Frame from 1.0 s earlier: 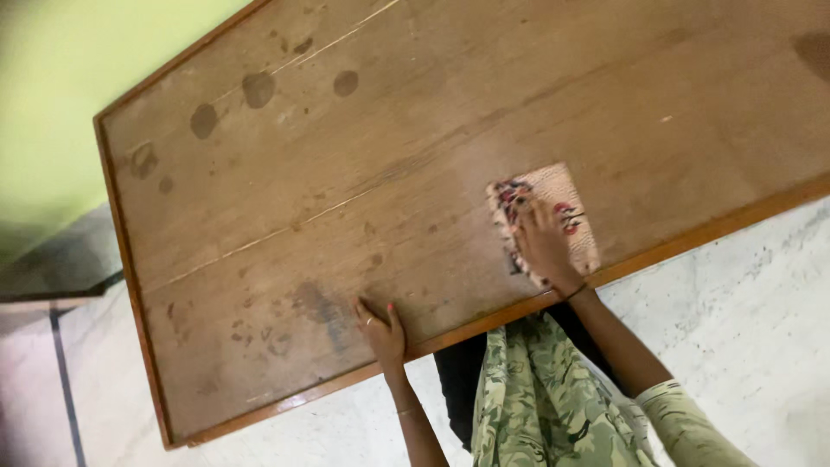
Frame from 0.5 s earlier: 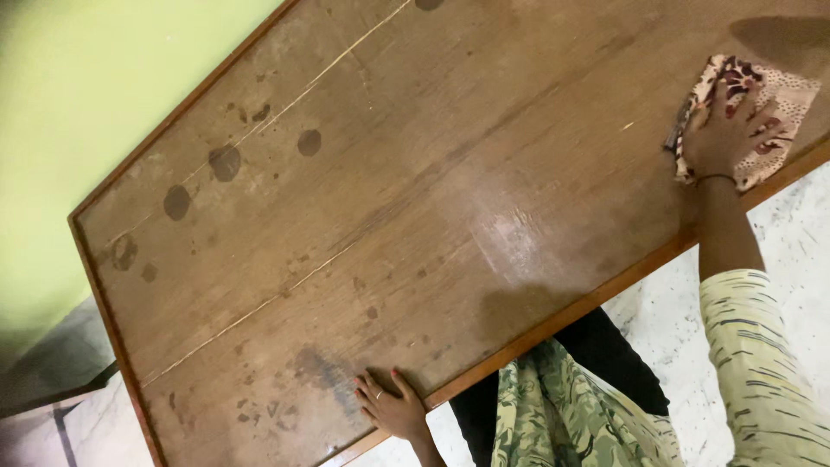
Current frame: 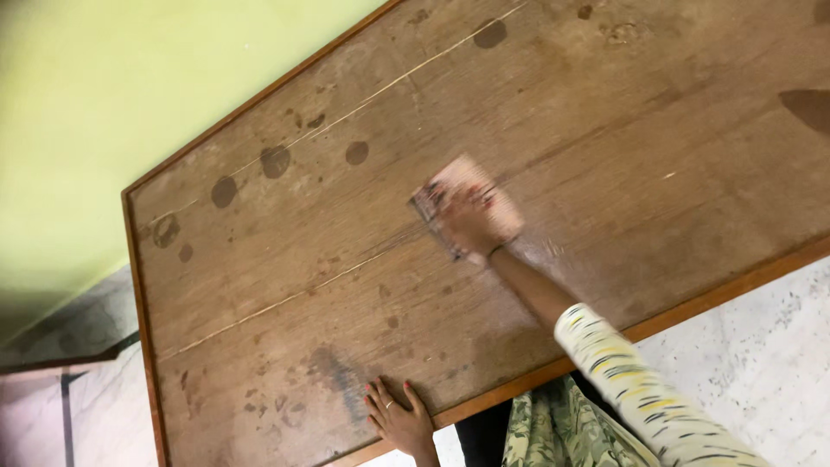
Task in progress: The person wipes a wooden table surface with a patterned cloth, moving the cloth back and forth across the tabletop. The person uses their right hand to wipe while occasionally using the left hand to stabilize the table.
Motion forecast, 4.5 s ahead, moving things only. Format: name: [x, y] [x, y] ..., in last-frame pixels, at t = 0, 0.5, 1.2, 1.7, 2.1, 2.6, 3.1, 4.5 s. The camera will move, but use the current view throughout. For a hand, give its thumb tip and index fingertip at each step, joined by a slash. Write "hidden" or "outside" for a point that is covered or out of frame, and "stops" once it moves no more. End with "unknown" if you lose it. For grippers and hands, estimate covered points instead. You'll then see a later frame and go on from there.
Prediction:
pink patterned cloth: [467, 208] [402, 306] [721, 200] [427, 176] [349, 265] [636, 157] [657, 240] [236, 394]
left hand: [405, 383]/[375, 378] [404, 383]/[374, 378] [393, 364]/[359, 356] [372, 329]/[337, 323] [370, 334]/[337, 325] [370, 338]/[336, 330] [366, 335]/[332, 331] [237, 370]/[211, 400]
right hand: [438, 225]/[436, 204] [400, 330]/[386, 307] [546, 167]/[564, 145] [392, 223]/[395, 198] [333, 286]/[322, 259] [587, 148]/[621, 124] [610, 219]/[644, 194] [450, 294]/[457, 269]

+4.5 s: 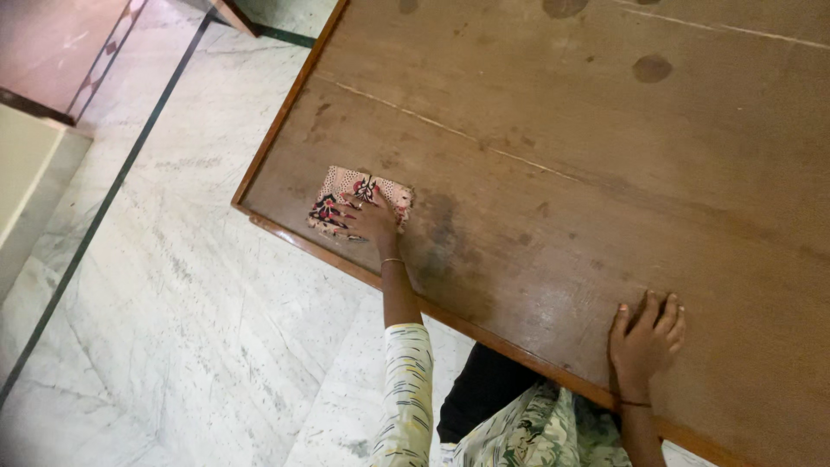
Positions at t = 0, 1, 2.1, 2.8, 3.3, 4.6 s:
pink patterned cloth: [361, 205] [492, 202] [682, 352] outside [694, 242] outside
left hand: [377, 188]/[341, 192] [506, 206]/[492, 180] [673, 348]/[673, 316] [513, 280]/[494, 251] [514, 281]/[496, 253] outside
right hand: [624, 307]/[654, 293] [614, 310]/[641, 296] [682, 357]/[698, 342] outside [660, 236]/[686, 213] outside

